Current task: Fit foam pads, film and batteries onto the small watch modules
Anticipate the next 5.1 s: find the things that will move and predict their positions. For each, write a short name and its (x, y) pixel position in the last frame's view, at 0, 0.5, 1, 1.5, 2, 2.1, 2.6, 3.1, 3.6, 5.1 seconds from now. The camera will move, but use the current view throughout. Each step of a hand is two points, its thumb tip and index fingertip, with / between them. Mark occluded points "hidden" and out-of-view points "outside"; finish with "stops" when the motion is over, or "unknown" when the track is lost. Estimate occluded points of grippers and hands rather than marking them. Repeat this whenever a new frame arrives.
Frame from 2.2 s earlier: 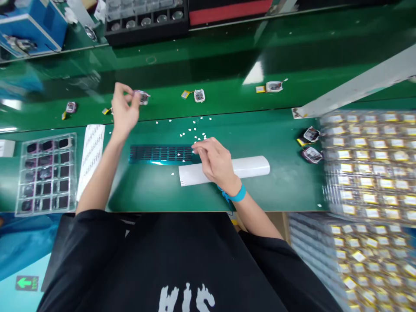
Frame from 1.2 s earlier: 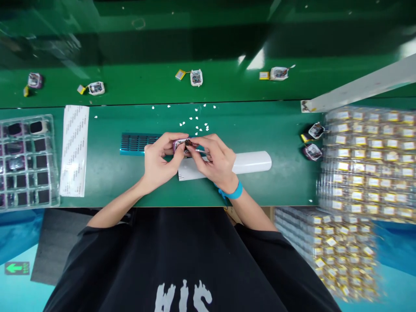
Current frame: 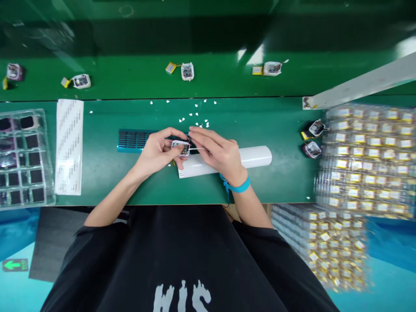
purple watch module with battery: (181, 148) (181, 147) (182, 153) (174, 164) (175, 182) (178, 183) (180, 182) (180, 180) (178, 173) (184, 183)
metal tweezers: (197, 149) (189, 157) (205, 136) (221, 145) (205, 166) (205, 166) (203, 169) (214, 166) (219, 163) (216, 167)
left hand: (193, 147)/(188, 141) (190, 146)/(181, 142) (189, 148)/(183, 147) (182, 156)/(179, 156) (178, 181)/(181, 178) (178, 182)/(181, 178) (179, 183)/(184, 179) (194, 190)/(193, 170) (194, 184)/(194, 167) (192, 196)/(194, 191)
right hand: (197, 141)/(184, 133) (193, 146)/(181, 140) (184, 145)/(183, 148) (212, 135)/(193, 156) (194, 165)/(188, 173) (193, 165)/(186, 173) (195, 165)/(189, 172) (208, 163)/(197, 172) (218, 155)/(204, 163) (203, 165)/(195, 175)

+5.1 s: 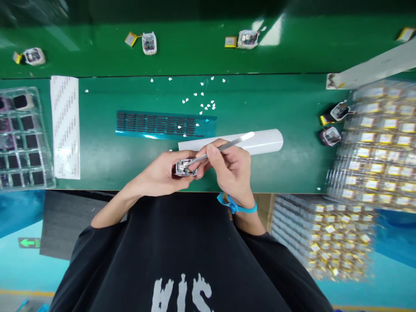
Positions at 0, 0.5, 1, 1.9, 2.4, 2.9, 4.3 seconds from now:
purple watch module with battery: (185, 168) (185, 168) (184, 159) (191, 163) (191, 164) (190, 163) (193, 167)
metal tweezers: (221, 148) (220, 149) (261, 158) (256, 175) (254, 183) (247, 184) (253, 171)
left hand: (193, 181)/(196, 177) (194, 181)/(197, 175) (186, 160)/(203, 144) (194, 160)/(209, 145) (188, 165)/(207, 149) (188, 160)/(207, 148) (188, 166)/(210, 151)
right hand: (206, 146)/(197, 159) (203, 148)/(197, 159) (261, 156)/(238, 148) unknown

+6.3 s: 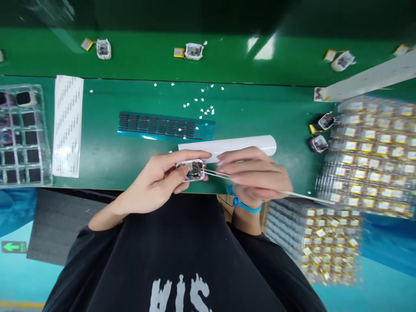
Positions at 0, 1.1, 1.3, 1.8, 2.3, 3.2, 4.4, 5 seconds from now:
purple watch module with battery: (192, 170) (180, 154) (178, 154) (179, 156) (175, 158) (185, 131) hidden (173, 106)
metal tweezers: (263, 186) (201, 174) (195, 174) (199, 175) (193, 167) (245, 115) (241, 130) (200, 140)
left hand: (195, 165)/(211, 159) (190, 155)/(191, 148) (183, 156)/(189, 147) (183, 159)/(186, 152) (184, 155)/(179, 156) (187, 134)/(192, 135) (200, 148)/(202, 153) (177, 105)/(174, 113)
right hand: (258, 192)/(220, 176) (192, 157)/(188, 154) (199, 153)/(187, 153) (205, 153)/(189, 152) (197, 153)/(183, 151) (243, 101)/(216, 123) (224, 127)/(214, 115) (191, 140)/(179, 134)

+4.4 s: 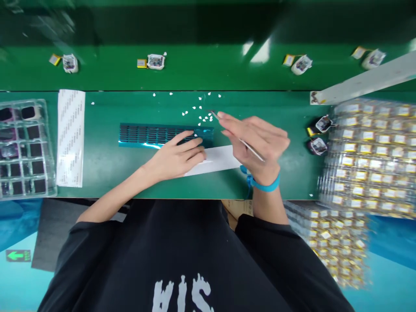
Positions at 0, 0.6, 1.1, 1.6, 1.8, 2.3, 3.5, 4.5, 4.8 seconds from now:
purple watch module with battery: hidden (168, 117) (167, 113) (165, 114) (164, 114) (152, 115) (21, 36) stops
white watch module with battery: (155, 62) (155, 62) (155, 62) (155, 62) (155, 62) (155, 62) (119, 63) (181, 135) (180, 133)
metal tweezers: (239, 138) (200, 149) (198, 155) (197, 153) (198, 152) (209, 146) (213, 152) (206, 141) (201, 138)
left hand: (200, 155)/(202, 159) (176, 115)/(173, 122) (175, 118)/(157, 128) (175, 121)/(166, 126) (176, 120)/(169, 121) (180, 128)/(172, 119) (113, 78)/(119, 72) (188, 132)/(190, 122) (185, 134)/(188, 124)
right hand: (223, 135)/(212, 124) (191, 148)/(179, 143) (188, 149)/(176, 143) (186, 150)/(173, 141) (188, 149)/(179, 135) (197, 141)/(186, 130) (203, 141)/(193, 132) (191, 135)/(188, 130) (190, 135)/(185, 132)

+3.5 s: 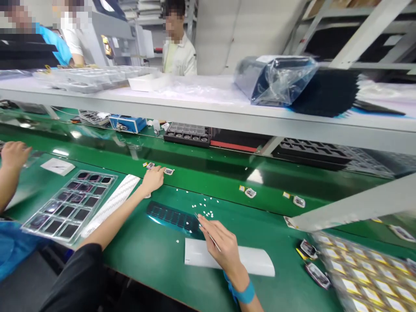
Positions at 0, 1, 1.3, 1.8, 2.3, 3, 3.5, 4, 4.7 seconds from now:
white watch module with battery: (168, 172) (193, 215) (193, 213) (189, 218) (187, 222) (187, 214) (189, 215) (190, 218) (187, 218)
metal tweezers: (210, 235) (207, 230) (204, 227) (204, 228) (208, 230) (208, 229) (213, 224) (204, 232) (197, 234)
left hand: (161, 175)/(164, 173) (196, 217)/(198, 212) (194, 219)/(197, 213) (196, 218)/(193, 221) (199, 221)/(197, 225) (199, 226)/(197, 226) (198, 223)/(196, 220) (198, 224)/(191, 220) (195, 224)/(190, 222)
right hand: (205, 227)/(199, 215) (197, 221)/(196, 217) (197, 221)/(194, 218) (197, 222)/(192, 223) (201, 224)/(194, 221) (199, 226)/(195, 221) (209, 222)/(203, 210) (205, 227)/(195, 218) (200, 231)/(191, 216)

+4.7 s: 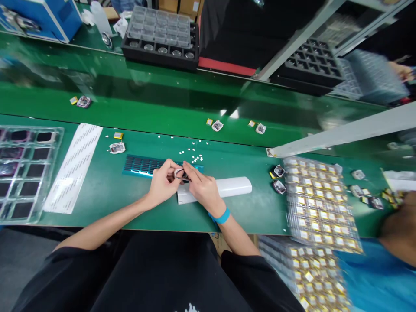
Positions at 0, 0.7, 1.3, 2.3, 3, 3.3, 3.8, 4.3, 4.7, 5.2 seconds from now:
white watch module with battery: (179, 174) (181, 175) (170, 174) (174, 209) (174, 206) (175, 204) (187, 200) (189, 203) (189, 203) (190, 189)
metal tweezers: (187, 180) (205, 168) (210, 192) (205, 198) (206, 198) (206, 198) (218, 195) (218, 196) (216, 199) (226, 176)
left hand: (186, 173)/(179, 172) (186, 175)/(185, 169) (169, 176)/(170, 175) (173, 211)/(180, 205) (173, 206)/(179, 204) (174, 204)/(179, 201) (196, 210)/(196, 194) (198, 214)/(199, 194) (198, 213)/(199, 194) (189, 187)/(193, 186)
right hand: (190, 177)/(179, 165) (191, 170)/(190, 172) (210, 187)/(199, 199) (200, 193)/(192, 201) (203, 193)/(193, 199) (202, 194)/(193, 200) (218, 189)/(203, 195) (217, 190)/(201, 196) (216, 191)/(201, 195) (220, 175)/(211, 172)

